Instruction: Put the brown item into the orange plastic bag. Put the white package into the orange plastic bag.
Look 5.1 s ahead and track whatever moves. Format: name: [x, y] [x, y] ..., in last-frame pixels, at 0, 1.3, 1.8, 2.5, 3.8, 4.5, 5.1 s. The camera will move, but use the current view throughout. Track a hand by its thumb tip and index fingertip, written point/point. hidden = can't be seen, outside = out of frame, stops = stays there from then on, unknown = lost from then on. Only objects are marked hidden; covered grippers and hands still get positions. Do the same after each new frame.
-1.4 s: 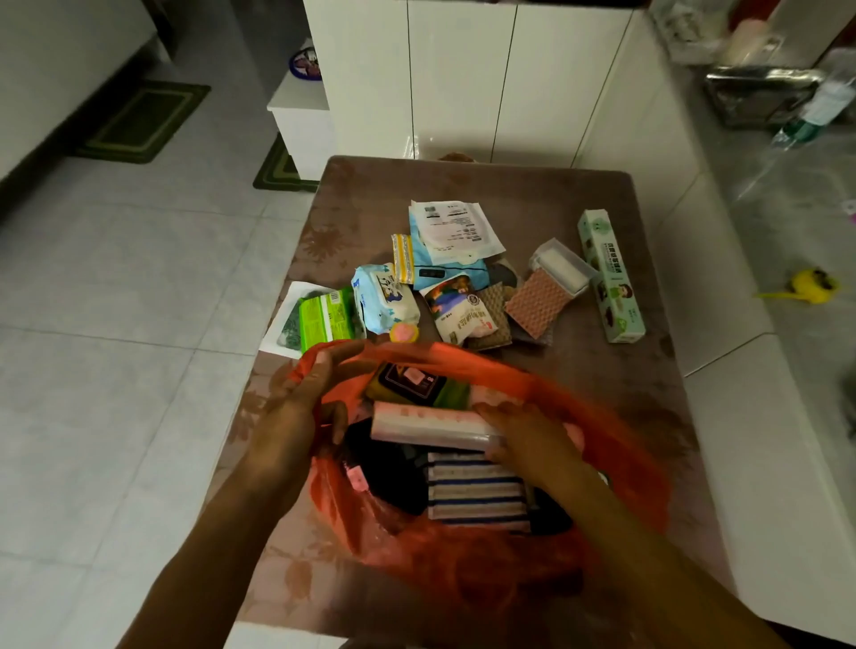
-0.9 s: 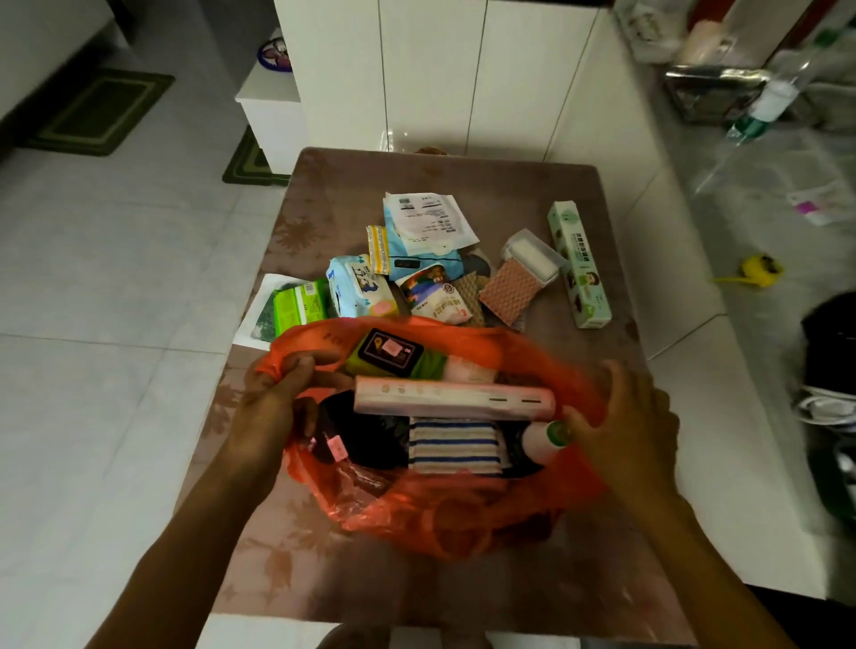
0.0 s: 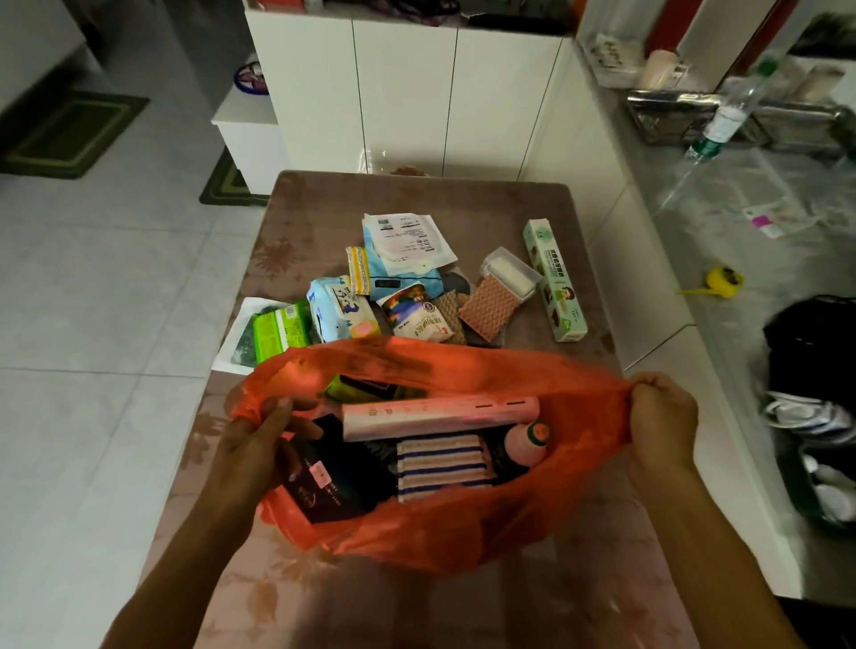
orange plastic bag: [428, 452] [430, 426] [436, 428] [414, 430] [396, 434] [423, 428] [429, 405]
pink scouring sponge: [488, 308] [488, 291] [484, 298] [417, 376] [417, 376] [417, 363] [431, 374]
white pouch with colorful print: [416, 314] [416, 314] [416, 314] [413, 311] [367, 431] [375, 433] [375, 433]
left hand: [287, 398]/[315, 407] [424, 417]/[427, 356] [427, 398]/[403, 338] [358, 395]/[381, 353] [287, 369]/[299, 388] [370, 379]/[368, 341] [378, 354]/[384, 338]
right hand: [638, 399]/[623, 377] [476, 321]/[487, 281] [507, 303]/[501, 283] [435, 315]/[434, 298] [387, 477]/[375, 457] [406, 380]/[389, 364] [465, 315]/[458, 312]

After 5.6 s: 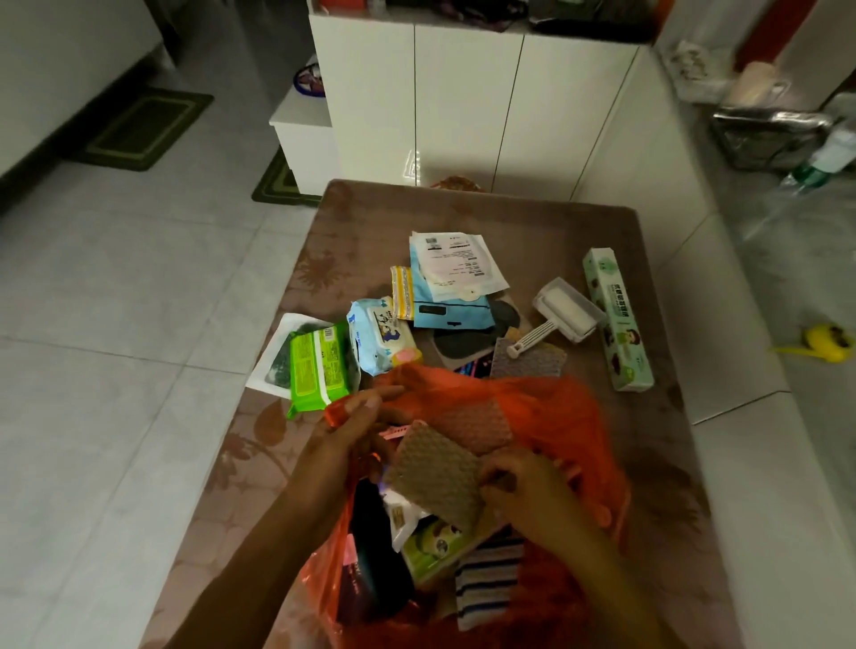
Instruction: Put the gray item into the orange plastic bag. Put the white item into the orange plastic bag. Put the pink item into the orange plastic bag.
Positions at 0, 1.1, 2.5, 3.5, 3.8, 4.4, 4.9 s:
orange plastic bag: [468, 515] [473, 502] [467, 499] [456, 518] [458, 500] [469, 486] [443, 517]
brown scouring sponge: [436, 475] [467, 535] stops
gray scouring sponge: [528, 361] [561, 347] [485, 481] stops
orange scouring sponge: hidden [513, 342] [530, 360] [391, 485] [382, 485] stops
white lint roller: [563, 314] [563, 314] [563, 314] [563, 314] [563, 314] [562, 324] [450, 446]
left hand: [380, 399]/[406, 393] [372, 392]/[411, 408] [463, 491]/[479, 465] [346, 448]/[361, 442] [361, 416]/[394, 417] [371, 409]/[390, 418] [282, 385]/[328, 400]
right hand: [484, 487]/[479, 487] [570, 368]/[569, 344] [520, 379]/[536, 373] [435, 460]/[425, 454] [523, 350]/[518, 339] [535, 354]/[532, 356] [521, 552]/[504, 549]

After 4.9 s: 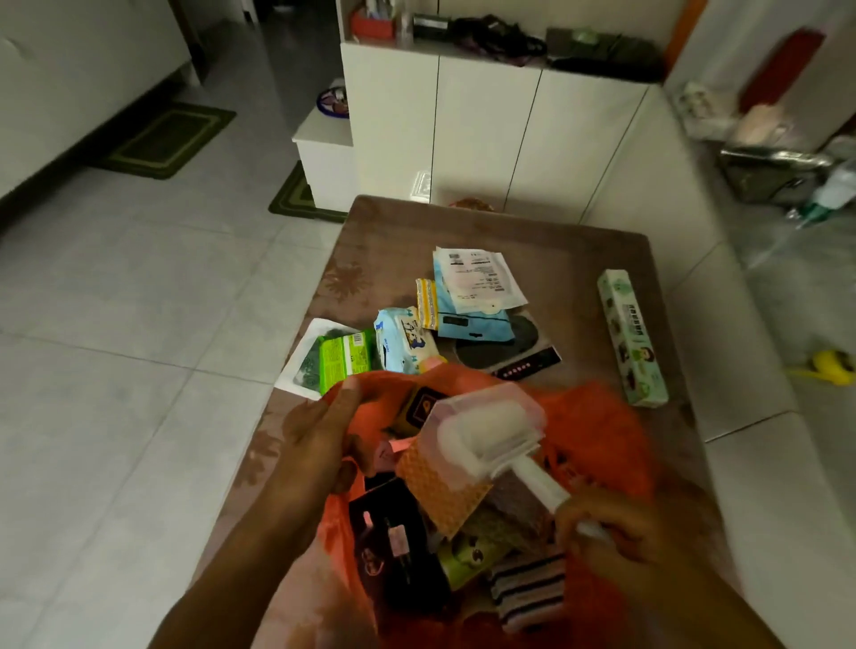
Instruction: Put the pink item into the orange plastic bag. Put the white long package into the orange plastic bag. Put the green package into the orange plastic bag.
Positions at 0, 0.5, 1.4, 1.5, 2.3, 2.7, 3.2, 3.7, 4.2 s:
orange plastic bag: [484, 508] [478, 524] [516, 515] [523, 506] [513, 514] [495, 530] [491, 526] [474, 484] [480, 463]
white lint roller: [492, 442] [441, 416] stops
left hand: [348, 373]/[383, 391] [364, 458]/[371, 483] [351, 397]/[383, 429] [339, 380]/[372, 407] [323, 426]/[333, 459] [290, 453]/[291, 479] [361, 429]/[331, 377] [556, 461]/[550, 426] [564, 465]/[569, 430]
right hand: [563, 541]/[551, 536] [519, 472]/[521, 419] [682, 375]/[669, 368] [719, 338]/[704, 333] [699, 438]/[701, 458] [651, 432]/[726, 384] [454, 478]/[450, 441] [606, 389]/[596, 386] [638, 381]/[654, 375]

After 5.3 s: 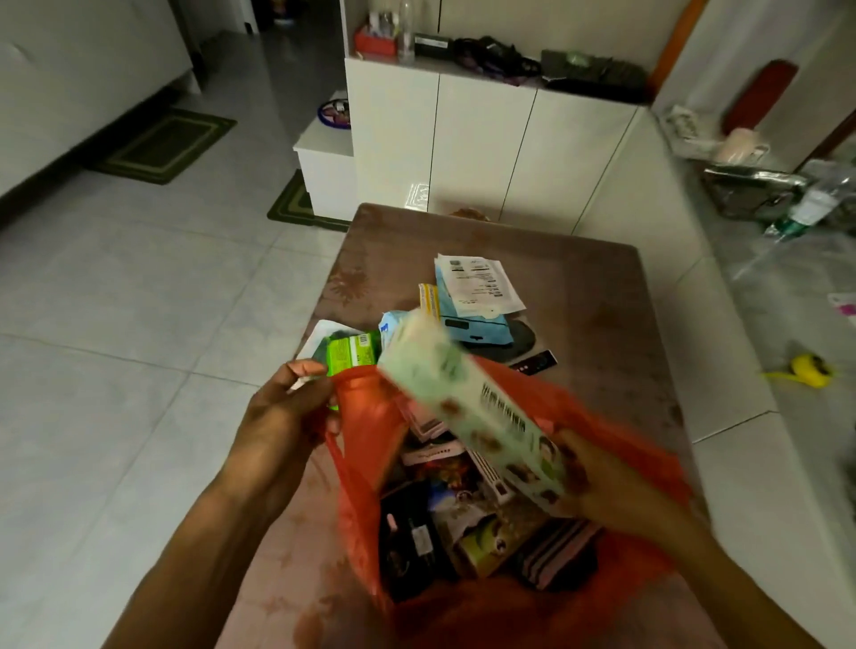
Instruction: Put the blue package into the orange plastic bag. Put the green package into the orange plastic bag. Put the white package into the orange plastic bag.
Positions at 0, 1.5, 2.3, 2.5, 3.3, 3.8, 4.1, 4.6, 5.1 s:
orange plastic bag: [495, 515] [518, 480] [536, 487] [540, 492] [545, 488] [530, 478] [530, 478] [530, 478] [517, 488]
long pale green foil box: [479, 415] [535, 418] stops
bright green wipes pack: [350, 353] [350, 353] [350, 353] [350, 353] [350, 353] [350, 353] [350, 353] [348, 355] [503, 412]
black packet with price sticker: [412, 542] [412, 542] [412, 542] [477, 489] [494, 476] [505, 484] [500, 463] [507, 457] [555, 468]
left hand: [331, 388]/[331, 375] [331, 410]/[347, 392] [415, 539]/[441, 462] [446, 515]/[442, 455] [433, 489]/[435, 414] [359, 415]/[379, 414] [353, 390]/[334, 379] [347, 377]/[327, 380] [513, 451]/[513, 382]
right hand: [539, 508]/[533, 445] [489, 548]/[521, 580] [491, 476]/[502, 519] [504, 470]/[497, 490] [491, 519]/[515, 469] [499, 522]/[519, 470] [508, 463]/[512, 454] [545, 464]/[543, 459] [607, 490]/[606, 442]

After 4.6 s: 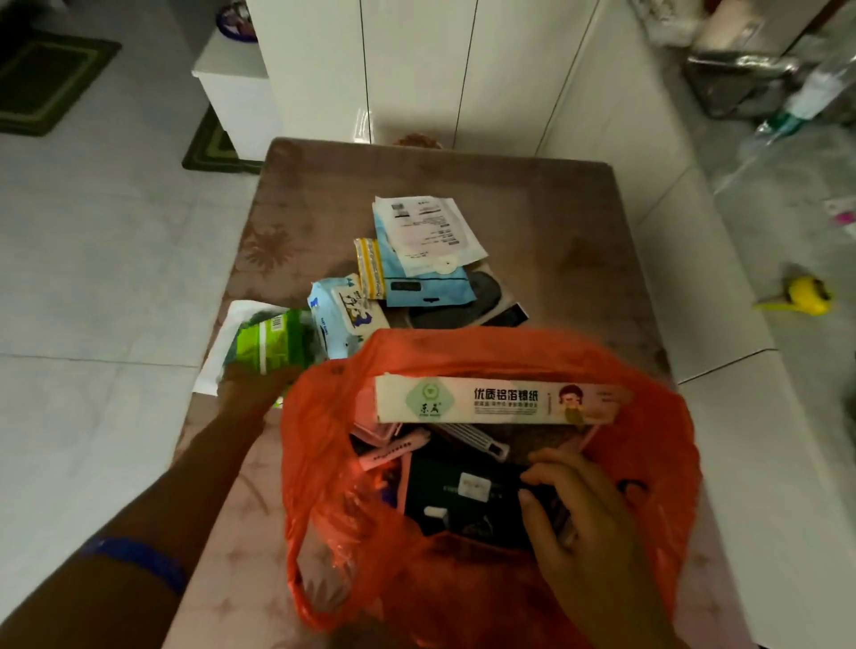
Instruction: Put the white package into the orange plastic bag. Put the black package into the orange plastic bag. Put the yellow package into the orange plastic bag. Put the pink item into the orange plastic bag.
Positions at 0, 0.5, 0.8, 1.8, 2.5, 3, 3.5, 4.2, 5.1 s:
orange plastic bag: [488, 488] [490, 504] [503, 504] [493, 457] [499, 454] [489, 474] [506, 493] [533, 450] [533, 450]
bright green wipes pack: [272, 343] [478, 458] [602, 448] [563, 457] stops
light blue wipes pack: [348, 314] [348, 314] [348, 314] hidden hidden [297, 194] [456, 437] [459, 424] [450, 441]
white packet with green flower-shaped mat: [230, 348] [230, 348] [230, 348] [230, 348] [230, 348] [230, 348] [230, 348] [230, 348] [278, 351]
black packet with price sticker: [471, 495] [539, 519] [539, 519] [539, 519] [539, 519] [539, 519] [539, 519] [539, 519] hidden
left hand: [273, 373]/[251, 376] [474, 519]/[471, 391] [567, 488]/[571, 386] unknown
right hand: [524, 492]/[520, 482] [606, 509]/[600, 439] [699, 473]/[695, 453] [614, 468]/[624, 445] [609, 474]/[616, 456] [629, 463]/[634, 446] [699, 466]/[707, 451] [406, 475]/[411, 427] [416, 483]/[412, 433]

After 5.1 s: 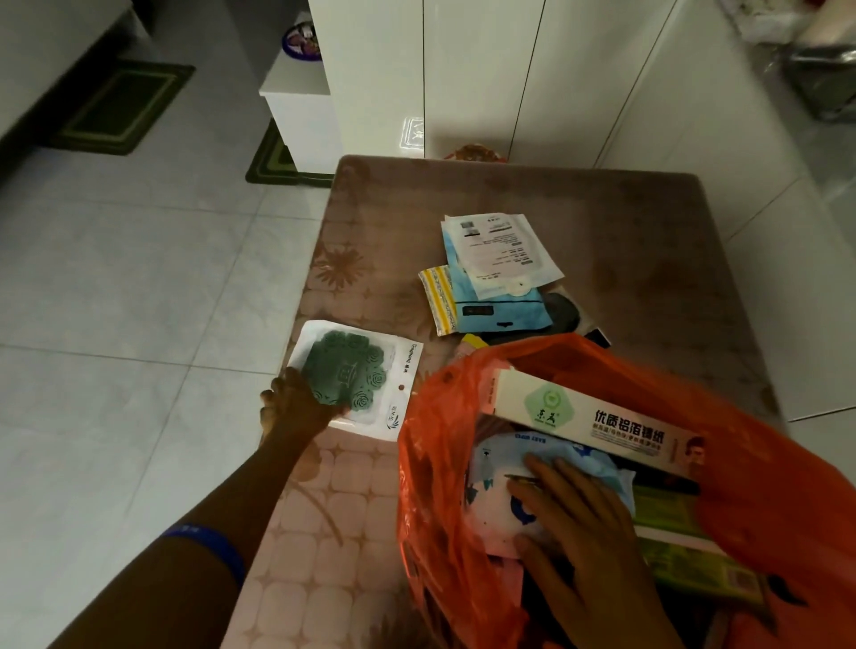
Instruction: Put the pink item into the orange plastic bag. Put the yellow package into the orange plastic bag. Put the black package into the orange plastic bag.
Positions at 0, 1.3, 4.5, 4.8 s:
orange plastic bag: [615, 502] [615, 502] [602, 554] [612, 574]
white packet with green flower-shaped mat: [350, 376] [459, 397] [703, 645] [703, 645]
flat blue and white pouch: [498, 306] hidden [755, 344] [681, 490]
left hand: [350, 405]/[292, 376] [403, 427]/[405, 361] [444, 446]/[453, 400] [465, 449]/[486, 394]
right hand: [515, 541]/[506, 482] [573, 509]/[574, 464] [847, 389]/[792, 375] [774, 499]/[752, 476]

